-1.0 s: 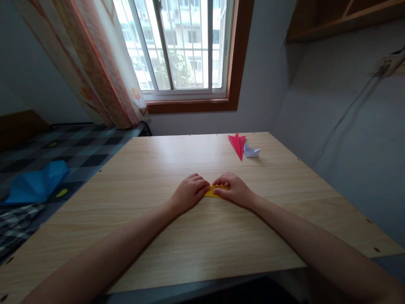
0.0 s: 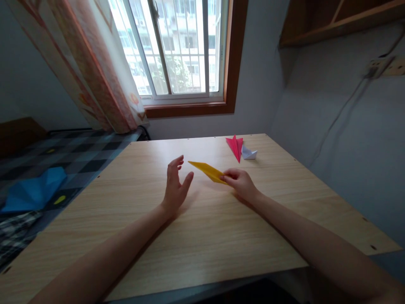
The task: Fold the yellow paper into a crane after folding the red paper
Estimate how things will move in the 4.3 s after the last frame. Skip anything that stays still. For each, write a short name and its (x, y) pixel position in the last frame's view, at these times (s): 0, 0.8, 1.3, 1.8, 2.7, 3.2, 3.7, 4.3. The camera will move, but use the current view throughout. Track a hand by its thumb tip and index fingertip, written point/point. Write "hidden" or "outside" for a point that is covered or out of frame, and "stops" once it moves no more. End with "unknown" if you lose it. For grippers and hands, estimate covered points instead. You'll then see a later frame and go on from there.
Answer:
yellow folded paper: (209, 172) (211, 182) (210, 186) (209, 183) (203, 179) (205, 178) (210, 185) (211, 188)
left hand: (193, 173)/(186, 158) (211, 184)/(207, 186) (211, 184)/(208, 186) (212, 189)/(211, 189) (210, 189)/(212, 189) (208, 184)/(211, 182) (211, 185)/(212, 190) (212, 188)/(215, 190)
right hand: (220, 178)/(220, 179) (213, 186)/(212, 183) (215, 180)/(214, 184) (211, 185)/(215, 184) (212, 193)/(207, 184) (213, 191)/(203, 181) (213, 187)/(217, 185) (212, 187)/(217, 187)

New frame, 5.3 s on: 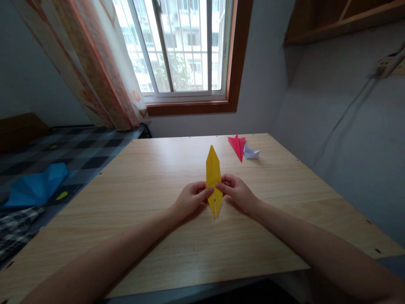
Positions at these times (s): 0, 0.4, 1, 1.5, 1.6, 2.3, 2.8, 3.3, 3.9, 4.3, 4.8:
yellow folded paper: (214, 182) (212, 180) (213, 192) (213, 197) (214, 198) (217, 211) (217, 192) (217, 190) (218, 177) stops
left hand: (215, 190)/(217, 192) (215, 188)/(217, 191) (214, 190)/(216, 197) (214, 189)/(218, 198) (214, 190)/(217, 200) (220, 200)/(217, 213) (218, 196)/(219, 202) (221, 193)/(223, 195) (225, 179)/(224, 184) (223, 180)/(224, 183) (222, 178)/(223, 178)
right hand: (215, 186)/(216, 185) (213, 190)/(214, 188) (215, 187)/(212, 193) (214, 193)/(211, 198) (214, 193)/(210, 199) (218, 183)/(219, 193) (224, 174)/(224, 183) (219, 172)/(220, 183) (220, 169)/(221, 178) (220, 172)/(223, 175) (219, 176)/(220, 171)

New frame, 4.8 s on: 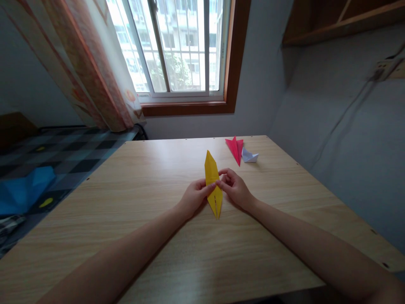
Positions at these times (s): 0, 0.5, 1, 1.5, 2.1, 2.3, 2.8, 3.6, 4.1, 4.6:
left hand: (219, 186)/(220, 184) (218, 188)/(221, 186) (214, 188)/(218, 185) (210, 189)/(217, 183) (216, 189)/(219, 182) (217, 189)/(218, 181) (220, 192)/(219, 183) (219, 186)/(220, 189) (218, 186)/(220, 189) (215, 185)/(214, 189)
right hand: (216, 182)/(217, 177) (216, 185)/(214, 178) (216, 186)/(214, 183) (222, 186)/(211, 185) (223, 181)/(218, 174) (221, 175)/(222, 180) (215, 183)/(222, 188) (217, 183)/(219, 188) (215, 186)/(215, 188) (218, 180)/(220, 187)

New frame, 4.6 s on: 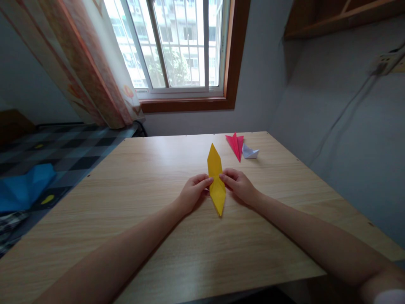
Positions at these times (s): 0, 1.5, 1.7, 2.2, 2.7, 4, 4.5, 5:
yellow folded paper: (216, 181) (214, 184) (214, 184) (214, 179) (212, 170) (212, 172) (213, 176) (217, 181)
left hand: (216, 180)/(215, 184) (211, 178)/(212, 177) (212, 178)/(212, 177) (213, 179)/(213, 179) (215, 180)/(214, 179) (214, 177)/(215, 182) (215, 178)/(215, 186) (218, 183)/(217, 192)
right hand: (219, 176)/(221, 182) (220, 184)/(215, 178) (220, 184)/(213, 181) (220, 183)/(215, 183) (217, 179)/(220, 179) (215, 184)/(222, 176) (217, 178)/(217, 188) (217, 178)/(215, 184)

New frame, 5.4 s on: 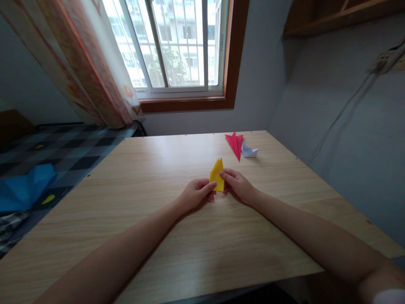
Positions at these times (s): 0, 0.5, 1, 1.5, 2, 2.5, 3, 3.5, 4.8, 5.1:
yellow folded paper: (218, 177) (213, 172) (214, 171) (213, 175) (213, 174) (213, 169) stops
left hand: (219, 183)/(215, 195) (216, 179)/(213, 191) (216, 179)/(213, 190) (212, 175)/(213, 188) (211, 174)/(213, 188) (217, 181)/(214, 191) (213, 177)/(211, 190) (214, 178)/(214, 188) (213, 179)/(212, 179) (213, 178)/(212, 178)
right hand: (219, 173)/(218, 180) (215, 182)/(216, 188) (214, 185)/(215, 190) (215, 188)/(216, 193) (217, 178)/(219, 190) (221, 172)/(219, 184) (220, 174)/(219, 182) (220, 175)/(219, 184) (218, 178)/(218, 179) (218, 175)/(218, 177)

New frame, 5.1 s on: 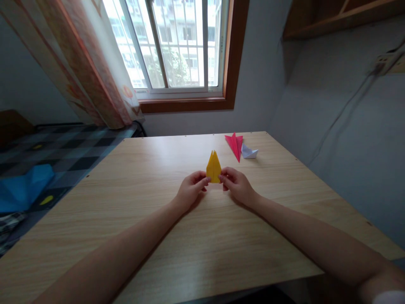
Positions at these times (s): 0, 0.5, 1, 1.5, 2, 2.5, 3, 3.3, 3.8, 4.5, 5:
yellow folded paper: (214, 169) (211, 168) (210, 171) (211, 173) (210, 176) (215, 176) (213, 168) (218, 170) (217, 187) (214, 175) (212, 184)
left hand: (213, 179)/(212, 179) (210, 177)/(209, 176) (210, 181)/(213, 176) (210, 183)/(215, 177) (213, 187)/(219, 183) (213, 186)/(219, 181) (211, 177)/(208, 177) (211, 179)/(211, 179) (210, 183)/(207, 183) (214, 183)/(212, 184) (213, 179)/(207, 184)
right hand: (218, 176)/(218, 178) (217, 178)/(218, 178) (216, 181)/(216, 178) (216, 182)/(215, 180) (217, 182)/(216, 183) (217, 179)/(221, 178) (218, 175)/(214, 176) (212, 184)/(214, 176) (222, 181)/(218, 181) (218, 179)/(220, 182) (213, 183)/(217, 189)

